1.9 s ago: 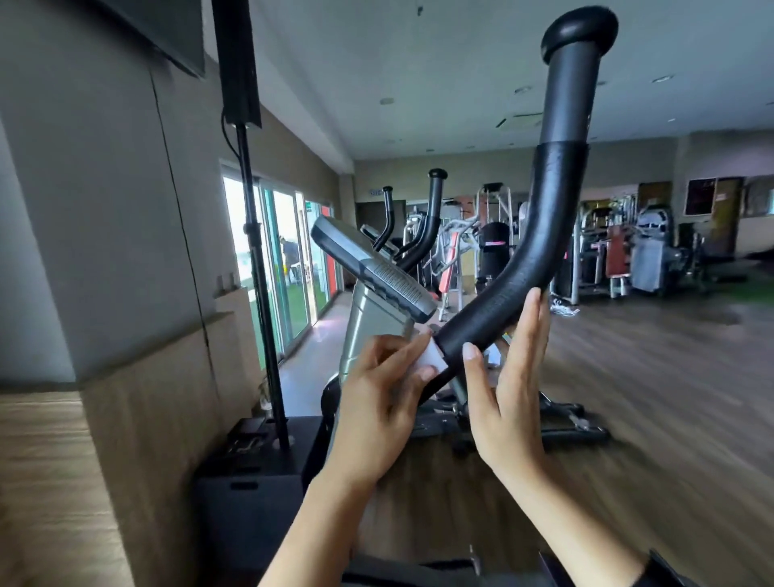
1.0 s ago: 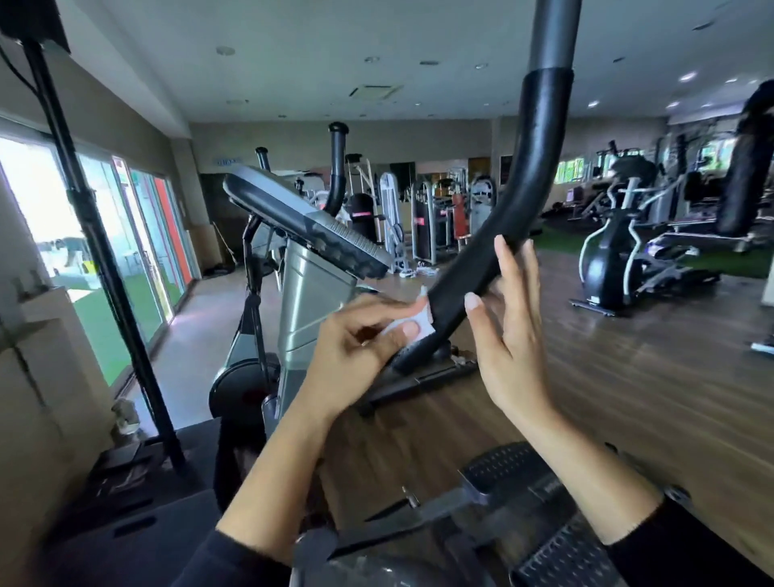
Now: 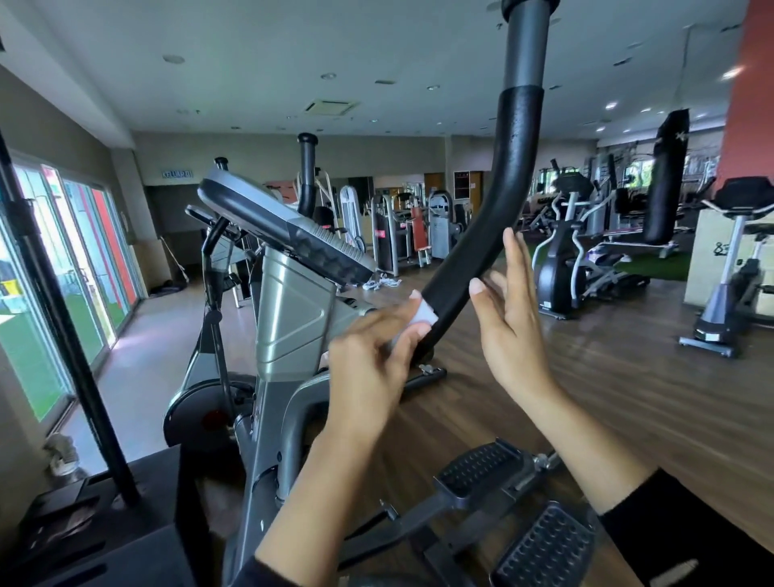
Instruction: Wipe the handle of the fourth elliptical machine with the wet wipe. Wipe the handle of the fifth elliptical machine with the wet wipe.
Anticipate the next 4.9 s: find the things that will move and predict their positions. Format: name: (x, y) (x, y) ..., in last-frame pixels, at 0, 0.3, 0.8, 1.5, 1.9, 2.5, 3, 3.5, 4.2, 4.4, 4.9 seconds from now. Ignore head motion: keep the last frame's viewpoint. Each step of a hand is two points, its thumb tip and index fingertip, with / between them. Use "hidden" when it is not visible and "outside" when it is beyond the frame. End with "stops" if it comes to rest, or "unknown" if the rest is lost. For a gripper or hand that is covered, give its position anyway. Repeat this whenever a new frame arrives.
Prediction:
white wet wipe: (421, 315) (423, 316) (487, 218) (498, 187) (449, 270) (472, 338) (574, 477) (734, 482) outside outside (773, 294)
left hand: (426, 323)/(417, 292) (432, 330)/(425, 296) (493, 221)/(483, 205) (503, 195)/(489, 180) (452, 279)/(449, 252) (466, 352)/(471, 326) (575, 485)/(580, 474) (740, 482)/(743, 480) outside outside outside
right hand: (474, 283)/(506, 232) (482, 265)/(512, 214) (511, 221)/(530, 172) (516, 209)/(532, 164) (486, 265)/(512, 214) (509, 347)/(505, 320) (621, 496)/(613, 480) outside outside outside outside

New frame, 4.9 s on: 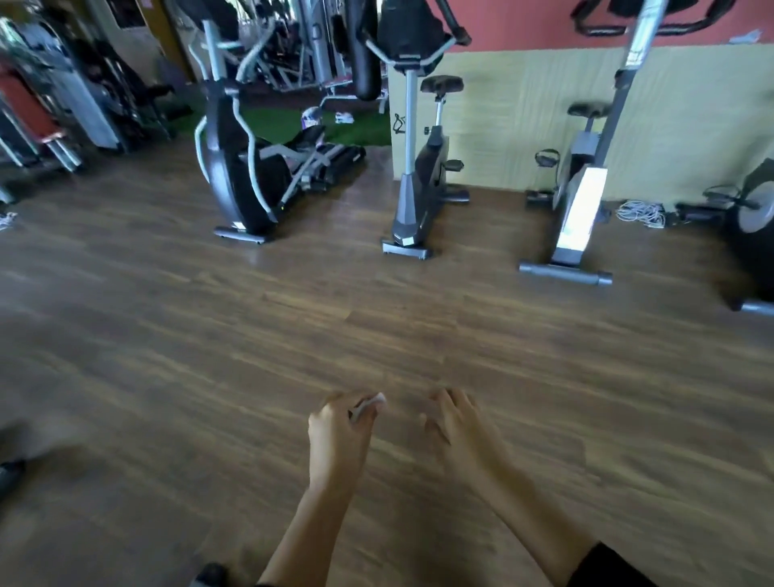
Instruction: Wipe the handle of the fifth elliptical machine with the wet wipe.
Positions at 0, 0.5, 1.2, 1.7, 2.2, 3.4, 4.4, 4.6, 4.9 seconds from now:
white wet wipe: (369, 404) (306, 235) (290, 141) (277, 120) (281, 102) (271, 27) outside outside outside
left hand: (382, 401)/(381, 396) (313, 232)/(312, 230) (294, 140)/(294, 138) (280, 119)/(280, 117) (283, 101)/(284, 101) (272, 27)/(271, 24) outside outside outside
right hand: (426, 421)/(429, 405) (338, 236)/(338, 230) (307, 144)/(307, 148) (291, 124)/(291, 126) (292, 104)/(293, 106) (277, 25)/(279, 20) outside outside outside

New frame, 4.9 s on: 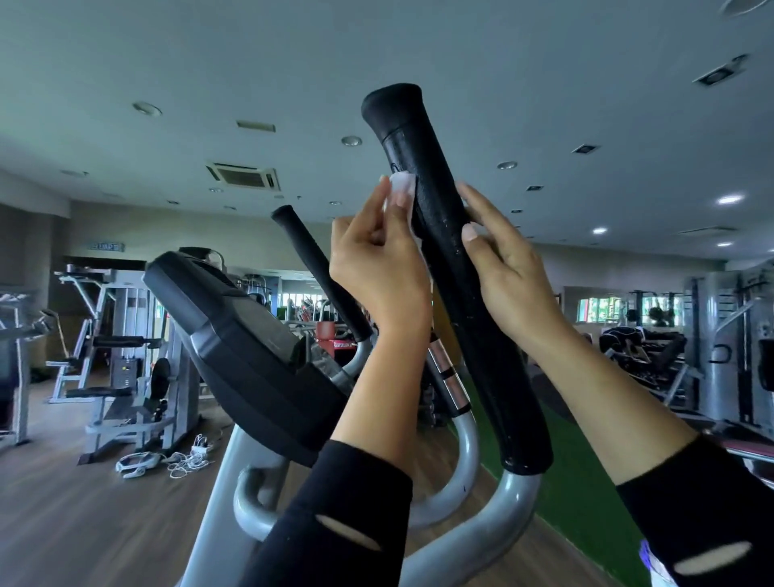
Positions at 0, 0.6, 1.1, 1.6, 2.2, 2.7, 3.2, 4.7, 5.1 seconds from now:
white wet wipe: (403, 189) (413, 179) (417, 185) (404, 182) (412, 160) (424, 205) (452, 251) (383, 196) (383, 184)
left hand: (404, 184)/(381, 179) (424, 184)/(406, 171) (427, 184)/(410, 169) (403, 173)/(386, 164) (415, 150)/(398, 144) (434, 214)/(418, 192) (461, 260)/(453, 229) (382, 187)/(367, 175) (380, 178)/(374, 160)
right hand: (466, 229)/(458, 181) (464, 229)/(456, 182) (464, 234)/(459, 188) (468, 235)/(463, 190) (463, 241)/(457, 198) (470, 249)/(461, 197) (479, 265)/(469, 217) (465, 231)/(459, 175) (458, 226)/(454, 176)

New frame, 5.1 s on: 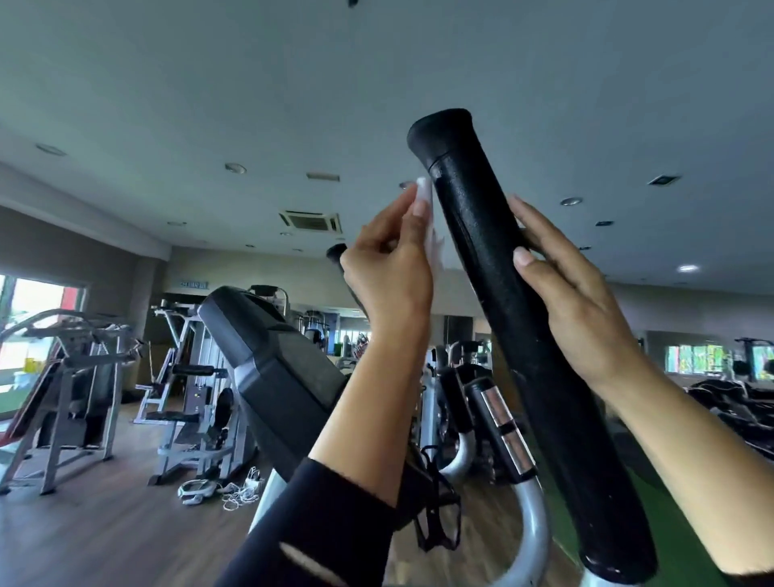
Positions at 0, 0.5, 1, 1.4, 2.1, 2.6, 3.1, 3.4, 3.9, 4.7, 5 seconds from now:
white wet wipe: (427, 212) (429, 212) (443, 243) (478, 302) (501, 347) (514, 350) (526, 365) (515, 331) (541, 386) (537, 410) (527, 345)
left hand: (423, 206)/(417, 187) (435, 199)/(425, 189) (447, 237)/(440, 224) (475, 300)/(467, 282) (510, 355)/(508, 342) (524, 361)/(509, 332) (539, 380)/(527, 347) (531, 350)/(524, 322) (557, 408)/(547, 378) (546, 418)/(529, 387) (528, 353)/(516, 328)
right hand: (512, 254)/(507, 199) (514, 258)/(507, 206) (514, 257)/(507, 206) (515, 256)/(507, 207) (515, 256)/(506, 207) (546, 306)/(532, 258) (557, 336)/(547, 282) (566, 360)/(553, 305) (572, 383)/(563, 327) (580, 392)/(564, 340) (562, 329)/(542, 283)

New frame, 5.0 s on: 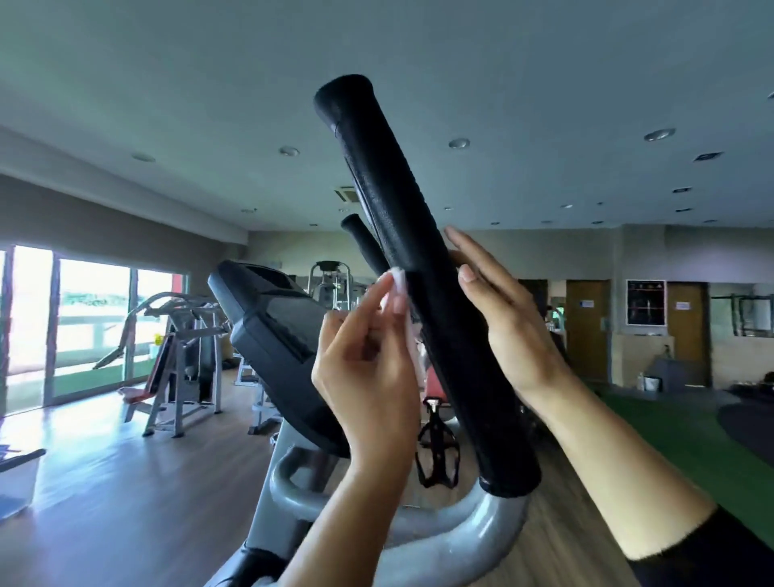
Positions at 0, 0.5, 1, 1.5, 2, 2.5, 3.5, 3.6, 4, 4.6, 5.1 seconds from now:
white wet wipe: (399, 288) (414, 252) (414, 228) (404, 198) (440, 256) (452, 285) (516, 446) (523, 450) (521, 462) (503, 450) (452, 408)
left hand: (400, 295)/(390, 274) (421, 239)/(411, 222) (424, 209)/(410, 196) (417, 170)/(401, 162) (450, 255)/(449, 234) (452, 266)/(454, 248) (504, 450)/(538, 427) (513, 446)/(535, 429) (516, 475)/(537, 445) (501, 444)/(501, 427) (450, 407)/(436, 388)
right hand: (455, 274)/(442, 232) (446, 256)/(435, 215) (431, 228)/(424, 180) (429, 229)/(424, 183) (445, 264)/(445, 219) (464, 319)/(459, 271) (494, 389)/(485, 336) (496, 392)/(487, 339) (500, 404)/(494, 351) (512, 397)/(502, 340) (495, 405)/(488, 349)

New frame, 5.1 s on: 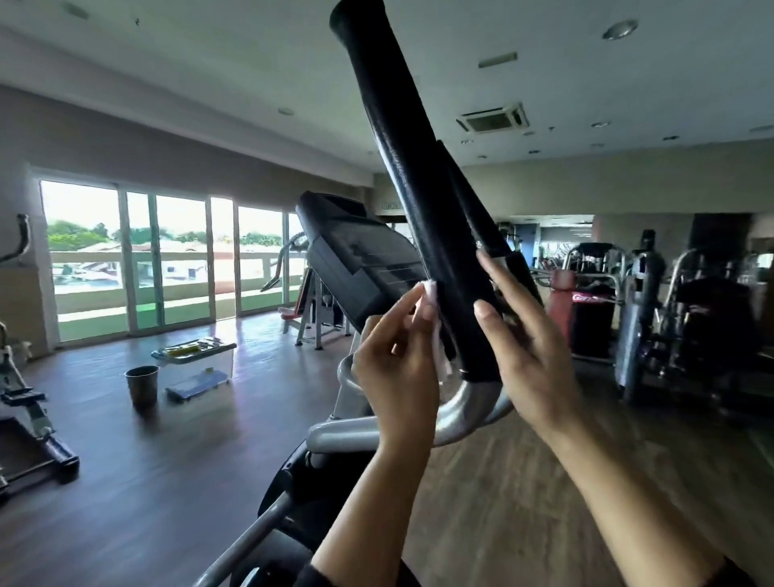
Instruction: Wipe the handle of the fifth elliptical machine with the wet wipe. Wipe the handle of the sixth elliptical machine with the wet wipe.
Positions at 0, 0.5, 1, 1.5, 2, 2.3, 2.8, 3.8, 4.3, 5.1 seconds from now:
white wet wipe: (432, 306) (425, 313) (426, 318) (435, 320) (435, 327) (412, 286) (396, 244) (435, 342) (450, 378) (319, 547)
left hand: (428, 304)/(421, 289) (419, 308)/(412, 296) (425, 315)/(418, 298) (436, 321)/(426, 300) (444, 332)/(427, 308) (417, 287)/(401, 266) (402, 245)/(383, 222) (447, 337)/(427, 318) (451, 372)/(453, 353) (317, 569)/(328, 561)
right hand: (475, 308)/(476, 257) (470, 295)/(474, 243) (465, 303)/(470, 246) (461, 310)/(468, 255) (451, 301)/(455, 243) (446, 282)/(447, 225) (433, 270)/(438, 209) (448, 312)/(454, 253) (469, 338)/(474, 277) outside/(367, 570)

